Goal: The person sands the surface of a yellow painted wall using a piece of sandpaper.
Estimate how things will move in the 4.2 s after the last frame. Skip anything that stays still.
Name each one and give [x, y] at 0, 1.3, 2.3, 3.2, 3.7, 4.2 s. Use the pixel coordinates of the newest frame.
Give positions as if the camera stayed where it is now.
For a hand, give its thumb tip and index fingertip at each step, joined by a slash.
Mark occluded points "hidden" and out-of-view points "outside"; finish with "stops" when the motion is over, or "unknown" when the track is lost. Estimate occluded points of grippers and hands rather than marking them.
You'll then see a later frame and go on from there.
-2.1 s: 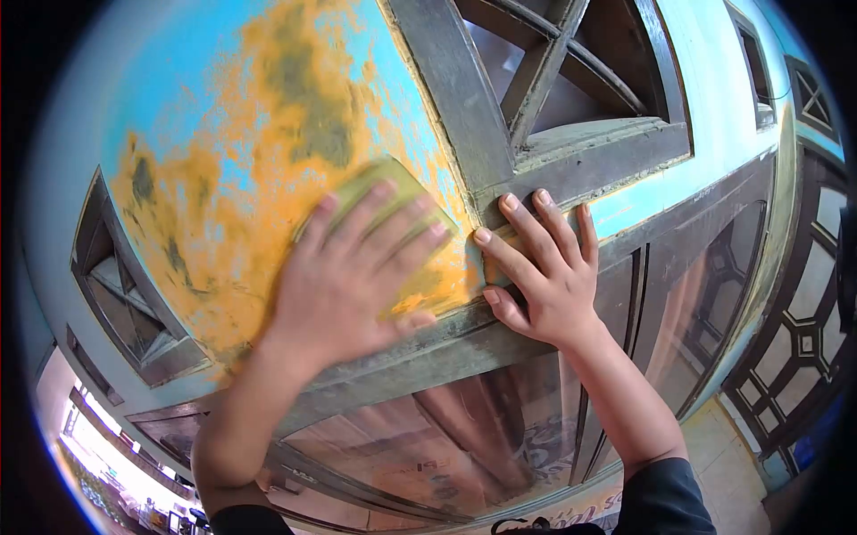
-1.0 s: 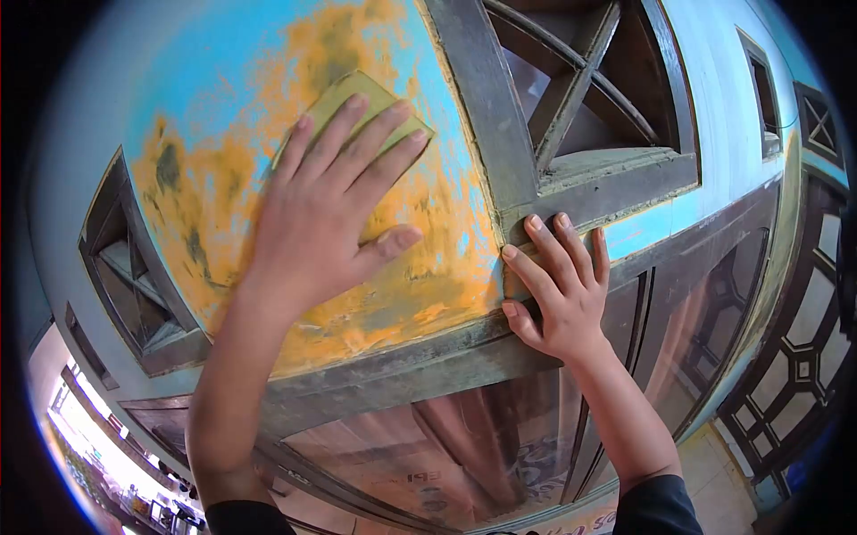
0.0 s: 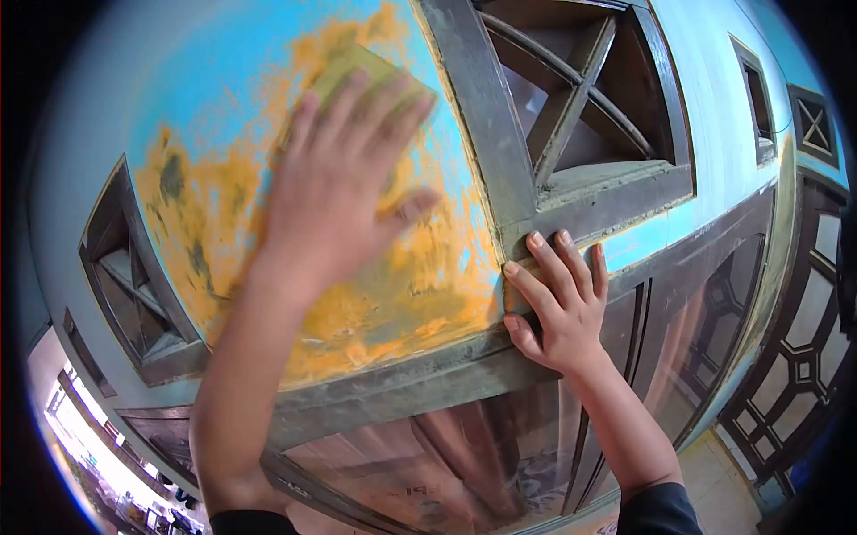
yellow-green sandpaper piece: [359, 104] [400, 187] [398, 183] [417, 228] [398, 174] [410, 176]
left hand: [445, 203]/[423, 98] [471, 302]/[456, 193] [430, 311]/[446, 208] [448, 334]/[468, 257] [447, 290]/[458, 202] [447, 291]/[467, 199]

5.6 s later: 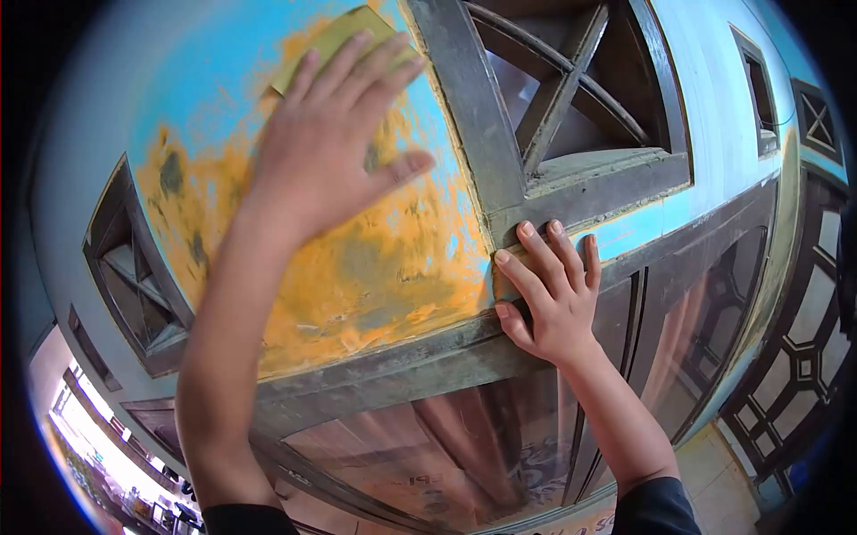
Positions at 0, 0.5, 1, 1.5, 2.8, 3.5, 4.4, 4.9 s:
yellow-green sandpaper piece: [345, 60] [399, 129] [236, 133] [301, 286] [410, 161] [442, 113] [469, 168] [462, 262]
left hand: [433, 160]/[415, 62] [457, 218]/[453, 117] [315, 187]/[282, 111] [311, 337]/[308, 329] [268, 299]/[245, 242] [331, 221]/[318, 147] unknown
right hand: [499, 301]/[497, 255] [501, 300]/[499, 255] [504, 298]/[501, 254] [323, 384]/[284, 345] [392, 269]/[399, 183] [426, 252]/[408, 161] [466, 277]/[456, 205] [462, 340]/[443, 283]

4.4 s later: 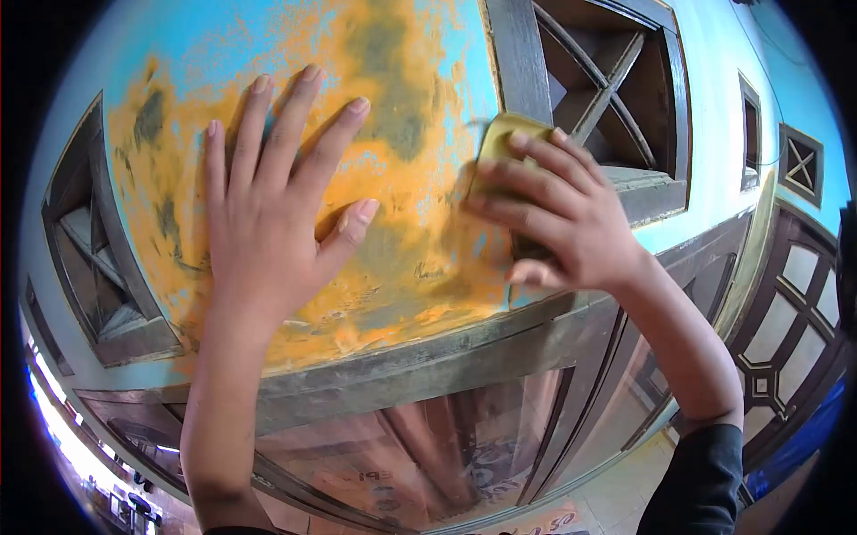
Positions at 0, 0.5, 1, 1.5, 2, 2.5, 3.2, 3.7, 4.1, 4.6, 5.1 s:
yellow-green sandpaper piece: [520, 163] [486, 261] [493, 285] [535, 274] [521, 153] [513, 43] outside outside outside [238, 106] [281, 309]
right hand: [506, 279]/[493, 200] [483, 346]/[459, 282] [502, 373]/[466, 314] [529, 360]/[499, 311] [519, 269]/[488, 194] [501, 167]/[465, 82] [421, 64]/outside [297, 41]/outside [262, 70]/outside [238, 243]/[229, 137] [264, 394]/[248, 332]

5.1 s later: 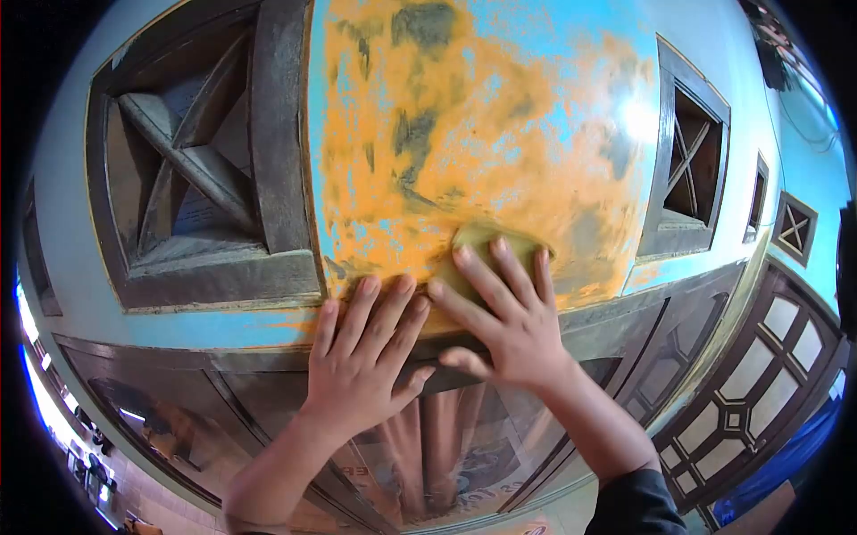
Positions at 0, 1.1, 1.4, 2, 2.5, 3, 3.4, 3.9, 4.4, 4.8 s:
yellow-green sandpaper piece: [495, 265] [546, 287] [620, 273] [625, 278] [570, 288] [557, 308] [558, 294] [565, 290] [582, 257] [575, 259]
left hand: [424, 367]/[417, 301] [429, 367]/[395, 306] [431, 363]/[394, 301] [441, 355]/[398, 300] [444, 368]/[408, 312] [447, 370]/[408, 314] [447, 372]/[413, 316] [445, 370]/[413, 317] [453, 323]/[422, 265] [441, 312]/[421, 268]
right hand: [438, 354]/[434, 285] [483, 351]/[501, 294] [561, 318]/[586, 269] [581, 320]/[597, 279] [513, 347]/[525, 297] [501, 360]/[509, 314] [497, 355]/[507, 304] [509, 344]/[517, 296] [524, 317]/[535, 266] [513, 321]/[525, 269]

